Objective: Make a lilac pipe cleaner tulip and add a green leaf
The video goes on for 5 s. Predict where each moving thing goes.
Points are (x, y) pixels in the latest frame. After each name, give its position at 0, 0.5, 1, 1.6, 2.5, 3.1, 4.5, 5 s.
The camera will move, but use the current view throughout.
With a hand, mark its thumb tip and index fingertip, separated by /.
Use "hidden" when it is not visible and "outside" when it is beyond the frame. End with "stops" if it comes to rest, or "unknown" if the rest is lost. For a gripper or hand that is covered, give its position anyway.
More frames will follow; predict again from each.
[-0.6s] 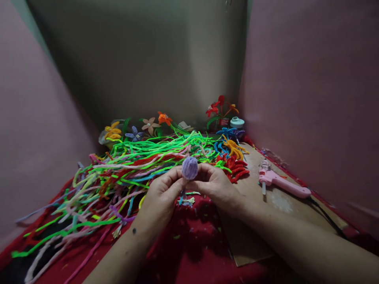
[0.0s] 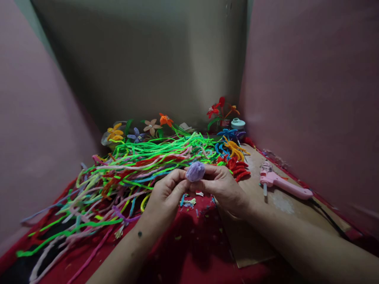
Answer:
lilac pipe cleaner tulip: (195, 172) (194, 185) (195, 189) (193, 197) (201, 175) (209, 153) (209, 154) (206, 160)
pile of colorful pipe cleaners: (136, 168) (136, 168) (136, 168) (136, 168) (136, 168) (136, 168) (136, 168) (140, 176)
left hand: (193, 181)/(195, 186) (192, 193)/(193, 199) (194, 197)/(190, 200) (193, 196)/(189, 204) (197, 186)/(191, 178) (178, 171)/(175, 185) unknown
right hand: (191, 186)/(188, 180) (191, 203)/(189, 194) (188, 201)/(190, 202) (186, 202)/(187, 209) (192, 187)/(194, 193) (203, 164)/(205, 165) (203, 166)/(204, 165) (200, 171)/(198, 170)

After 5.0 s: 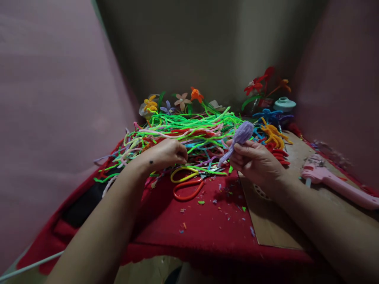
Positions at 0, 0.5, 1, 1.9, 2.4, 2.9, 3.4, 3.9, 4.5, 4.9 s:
left hand: (182, 160)/(185, 164) (181, 157)/(188, 153) (182, 150)/(185, 151) (186, 155)/(187, 160) (194, 152)/(193, 156) (182, 159)/(180, 161) (176, 163)/(175, 164) (175, 161)/(174, 167) (183, 156)/(182, 155) (180, 157)/(180, 156)
right hand: (233, 146)/(229, 145) (231, 148)/(228, 146) (230, 149)/(228, 148) (228, 151)/(225, 149) (228, 150)/(225, 149) (229, 150)/(226, 148) (229, 151)/(227, 149) (229, 152)/(226, 149) (229, 152)/(228, 151) (229, 152)/(234, 154)

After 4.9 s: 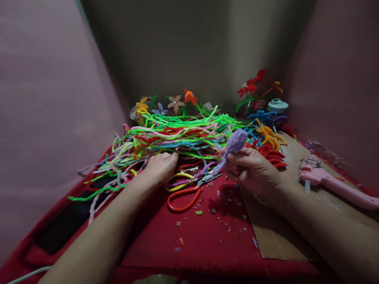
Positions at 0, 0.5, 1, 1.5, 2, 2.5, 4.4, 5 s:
left hand: (174, 163)/(175, 162) (187, 158)/(185, 160) (183, 163)/(182, 166) (177, 166)/(179, 171) (169, 166)/(170, 169) (168, 151)/(172, 148) (126, 161)/(127, 164) (157, 149)/(149, 149)
right hand: (227, 158)/(233, 160) (228, 158)/(224, 154) (226, 158)/(222, 155) (226, 158)/(223, 155) (226, 158)/(222, 155) (225, 158)/(222, 156) (225, 158)/(222, 155) (229, 153)/(226, 151)

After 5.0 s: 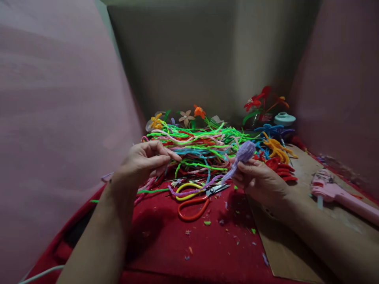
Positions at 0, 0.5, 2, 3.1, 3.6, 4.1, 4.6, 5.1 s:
thin dark stem wire: (155, 175) (201, 193) (221, 181) (219, 187) (215, 201) hidden hidden hidden
left hand: (173, 160)/(166, 160) (216, 174)/(212, 173) (223, 180)/(228, 179) (225, 180)/(229, 183) (233, 183)/(231, 186) (238, 172)/(235, 168) (233, 174)/(236, 170) (230, 168)/(231, 170)
right hand: (237, 165)/(233, 163) (240, 160)/(234, 159) (242, 159)/(239, 159) (238, 166)/(230, 164) (237, 164)/(233, 167) (237, 164)/(235, 161) (236, 165)/(237, 162) (240, 163)/(240, 164)

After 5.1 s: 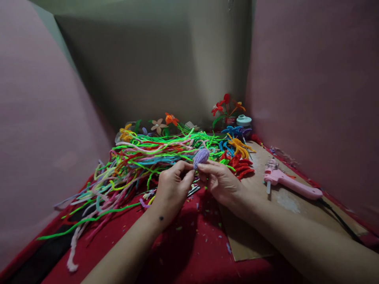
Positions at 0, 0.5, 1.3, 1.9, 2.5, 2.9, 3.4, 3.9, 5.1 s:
lilac pipe cleaner tulip: (201, 158) (203, 161) (198, 156) (177, 154) (169, 150) (166, 150) (175, 154) (177, 156) (191, 160)
small roll of tape: (231, 204) (231, 204) (231, 204) (232, 199) (188, 174) (182, 175) (191, 177) (188, 174) hidden
left hand: (195, 172)/(196, 174) (199, 175)/(198, 178) (192, 166)/(195, 171) (181, 165)/(180, 172) (171, 161)/(176, 166) (171, 162)/(174, 163) (179, 166)/(181, 169) (182, 167)/(182, 171) (190, 170)/(189, 180)
right hand: (200, 166)/(201, 167) (197, 163)/(201, 168) (199, 159)/(198, 163) (235, 207)/(221, 188) (194, 181)/(194, 154) (187, 181)/(185, 154) (191, 176)/(193, 186) (194, 172)/(194, 175) (190, 170)/(194, 176)

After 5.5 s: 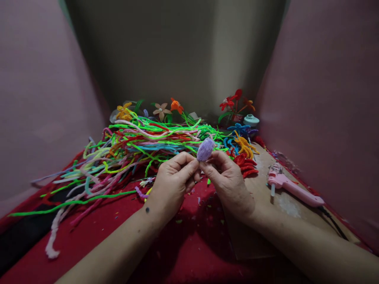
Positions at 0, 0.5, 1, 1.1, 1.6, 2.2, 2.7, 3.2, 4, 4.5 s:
lilac pipe cleaner tulip: (205, 151) (210, 155) (210, 151) (209, 151) (209, 153) (216, 154) (216, 153) (211, 154) (217, 157) (212, 151)
left hand: (201, 162)/(197, 171) (206, 165)/(199, 176) (208, 167)/(200, 159) (208, 171)/(204, 161) (201, 168)/(202, 169) (207, 165)/(205, 167) (206, 172)/(206, 171) (204, 170)/(205, 177) (212, 173)/(215, 185) (207, 172)/(207, 179)
right hand: (202, 163)/(201, 162) (204, 170)/(202, 166) (205, 167)/(204, 161) (205, 166)/(206, 161) (204, 167)/(207, 170) (206, 167)/(204, 166) (207, 166)/(207, 163) (206, 168)/(207, 167) (213, 172)/(204, 165) (209, 167)/(206, 162)

